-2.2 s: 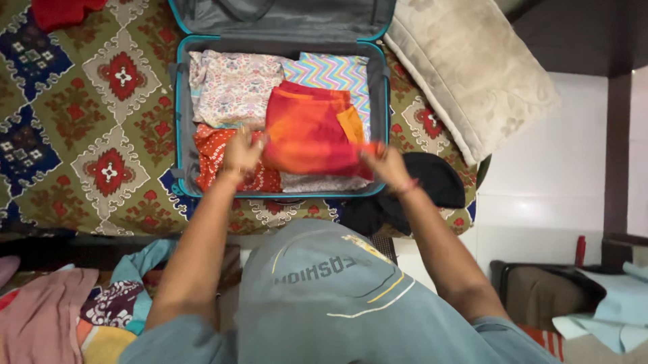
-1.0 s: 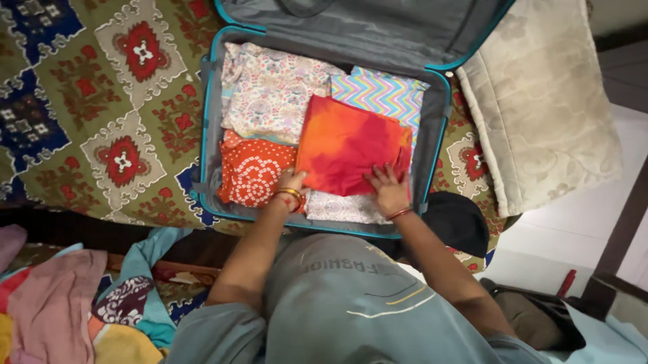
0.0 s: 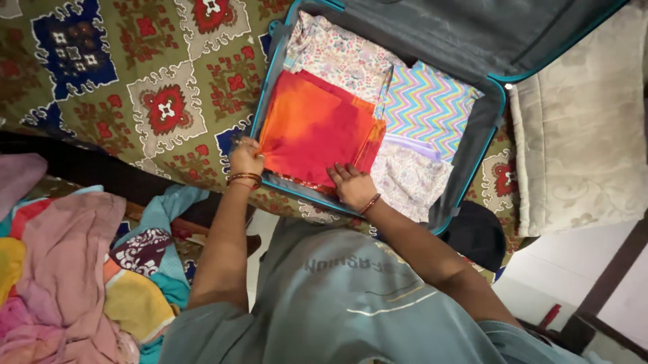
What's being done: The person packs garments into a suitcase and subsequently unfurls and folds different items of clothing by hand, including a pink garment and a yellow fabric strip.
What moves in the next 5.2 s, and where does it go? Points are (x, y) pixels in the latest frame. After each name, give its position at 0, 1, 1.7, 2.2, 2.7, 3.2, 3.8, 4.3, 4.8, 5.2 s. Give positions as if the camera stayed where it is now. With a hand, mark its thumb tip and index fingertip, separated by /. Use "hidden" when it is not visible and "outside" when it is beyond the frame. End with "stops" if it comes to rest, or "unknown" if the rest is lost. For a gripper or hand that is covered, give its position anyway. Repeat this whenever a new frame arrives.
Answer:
folded red and orange cloth: (317, 131) (288, 182) stops
pink tie-dye scarf: (18, 177) (18, 177) (18, 177) outside (150, 221) (279, 325) (346, 348) outside outside outside
left hand: (259, 155)/(256, 148) (294, 271)/(287, 260) (163, 312)/(143, 302) outside outside (251, 320)/(253, 293) (314, 344)/(321, 323) outside outside outside
right hand: (338, 188)/(331, 168) (333, 252)/(328, 241) (266, 311)/(261, 298) (229, 299)/(228, 283) (302, 271)/(293, 271) outside outside outside outside outside

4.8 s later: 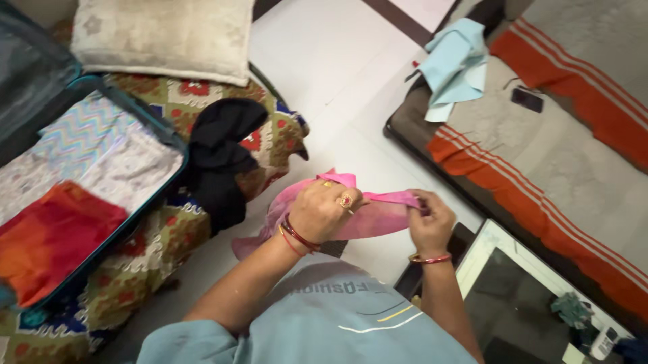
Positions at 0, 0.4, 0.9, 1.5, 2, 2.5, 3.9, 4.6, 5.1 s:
pink tie-dye scarf: (339, 210) (390, 137) (404, 95) (367, 80) (366, 91) (367, 84) (368, 77) (397, 95) (403, 90)
left hand: (361, 199)/(352, 197) (343, 115)/(348, 103) (391, 172)/(399, 144) (323, 23)/(327, 24) (400, 149)/(411, 133) (408, 135)/(403, 132) (398, 142)/(392, 139) (386, 83)/(383, 83) (373, 64)/(375, 65)
right hand: (413, 199)/(413, 191) (522, 185)/(527, 183) (395, 163)/(398, 154) (427, 187)/(427, 183) (408, 149)/(408, 151) (401, 147)/(412, 126) (389, 152)/(390, 141) (430, 161)/(433, 157) (461, 173)/(460, 174)

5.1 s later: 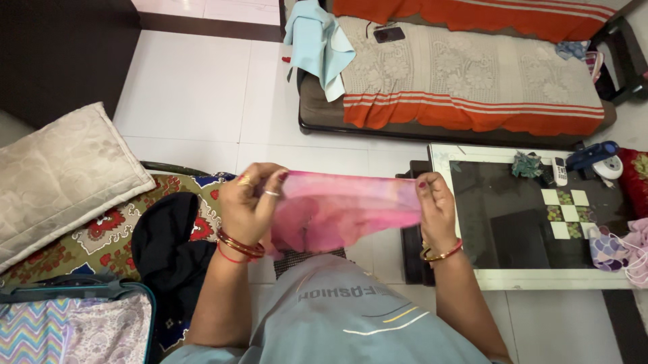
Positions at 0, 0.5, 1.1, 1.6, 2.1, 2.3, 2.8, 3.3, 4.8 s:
pink tie-dye scarf: (334, 210) (345, 208) (334, 206) (316, 208) (345, 208) (311, 208) (313, 227) (352, 211) (339, 219)
left hand: (276, 172)/(278, 170) (293, 193)/(294, 193) (287, 208)/(289, 206) (242, 183)/(238, 183) (325, 212)/(323, 207) (346, 219)/(347, 213) (350, 233)/(337, 216) (345, 232)/(338, 212) (338, 217)/(334, 219)
right hand: (414, 187)/(413, 186) (428, 176)/(428, 174) (439, 181)/(437, 178) (457, 186)/(451, 182) (438, 184)/(436, 180) (360, 211)/(352, 209) (347, 220)/(346, 227) (415, 174)/(411, 170) (366, 204)/(363, 197)

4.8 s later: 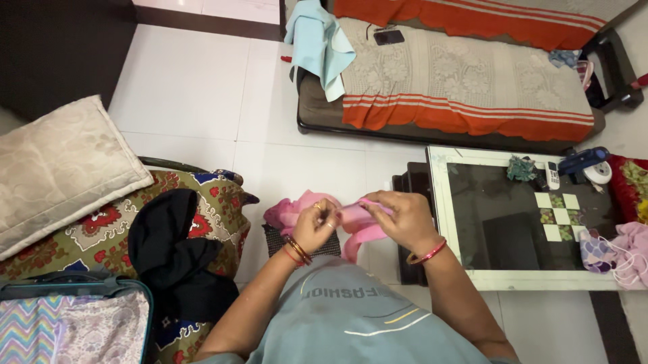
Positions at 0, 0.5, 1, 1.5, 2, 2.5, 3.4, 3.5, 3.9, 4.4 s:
pink tie-dye scarf: (339, 218) (349, 224) (391, 219) (340, 228) (343, 221) (363, 212) (357, 233) (362, 224) (380, 217) (399, 214)
left hand: (338, 216)/(334, 218) (307, 207)/(309, 201) (267, 190)/(268, 186) (346, 203)/(339, 201) (331, 203)/(331, 198) (327, 219)/(330, 210) (355, 210)/(356, 204) (351, 215)/(348, 209) (324, 206)/(319, 209) (300, 235)/(302, 228)
right hand: (367, 204)/(365, 197) (390, 206)/(386, 199) (555, 164)/(552, 167) (347, 210)/(342, 203) (362, 196)/(381, 204) (421, 169)/(420, 183) (377, 205)/(373, 213) (393, 198)/(387, 204) (462, 173)/(452, 177) (551, 179)/(542, 175)

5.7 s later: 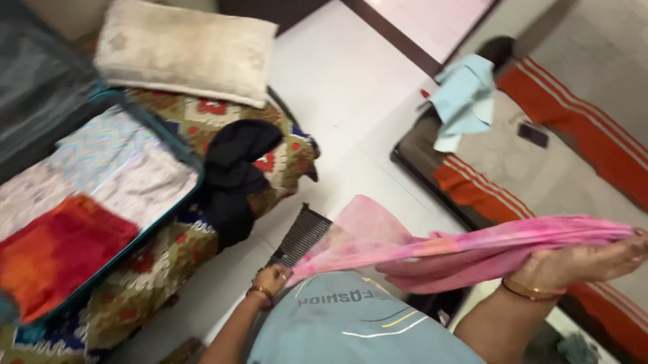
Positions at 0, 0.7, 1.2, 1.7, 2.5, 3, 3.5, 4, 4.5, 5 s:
pink tie-dye scarf: (435, 253) (254, 163) (238, 148) (261, 164) (262, 159) (254, 147) (241, 140) stops
left hand: (292, 269)/(287, 270) (257, 282)/(253, 281) (281, 243)/(280, 245) (307, 231)/(307, 229) (329, 232)/(329, 229) (309, 224)/(297, 201) (299, 212)/(301, 208) (299, 218)/(297, 198) (298, 220)/(299, 215) (291, 208)/(292, 203)
right hand: (636, 243)/(639, 230) (242, 118)/(256, 117) (326, 225)/(332, 215) (346, 235)/(346, 234) (346, 219)/(345, 218) (327, 215)/(327, 217) (316, 207)/(317, 207) (312, 204)/(311, 202) (313, 208)/(317, 207) (306, 210)/(304, 209)

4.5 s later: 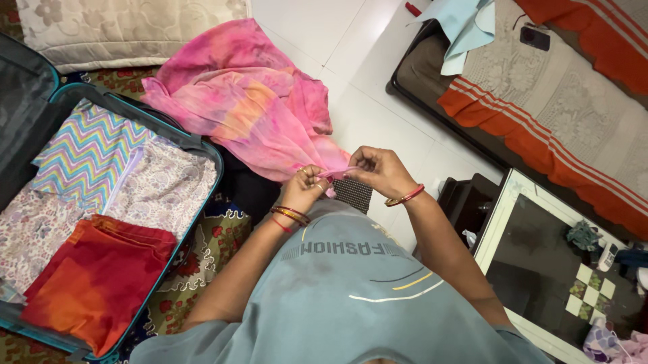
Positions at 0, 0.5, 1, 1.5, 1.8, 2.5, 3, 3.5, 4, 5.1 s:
pink tie-dye scarf: (248, 103) (250, 102) (250, 99) (275, 109) (278, 108) (277, 109) (281, 110) (280, 108) (281, 107) (530, 228)
left hand: (327, 181)/(327, 176) (320, 172)/(319, 165) (325, 186)/(313, 181) (303, 186)/(301, 172) (321, 181)/(296, 136) (303, 177)/(273, 133) (295, 165)/(280, 136) (274, 161)/(269, 146) (263, 153)/(258, 148) (520, 161)/(521, 155)
right hand: (348, 171)/(352, 168) (338, 173)/(336, 172) (356, 180)/(356, 174) (414, 177)/(417, 169) (414, 185)/(415, 177) (414, 187)/(416, 177) (420, 186)/(423, 178) (433, 174)/(437, 168) (436, 173)/(439, 166) outside

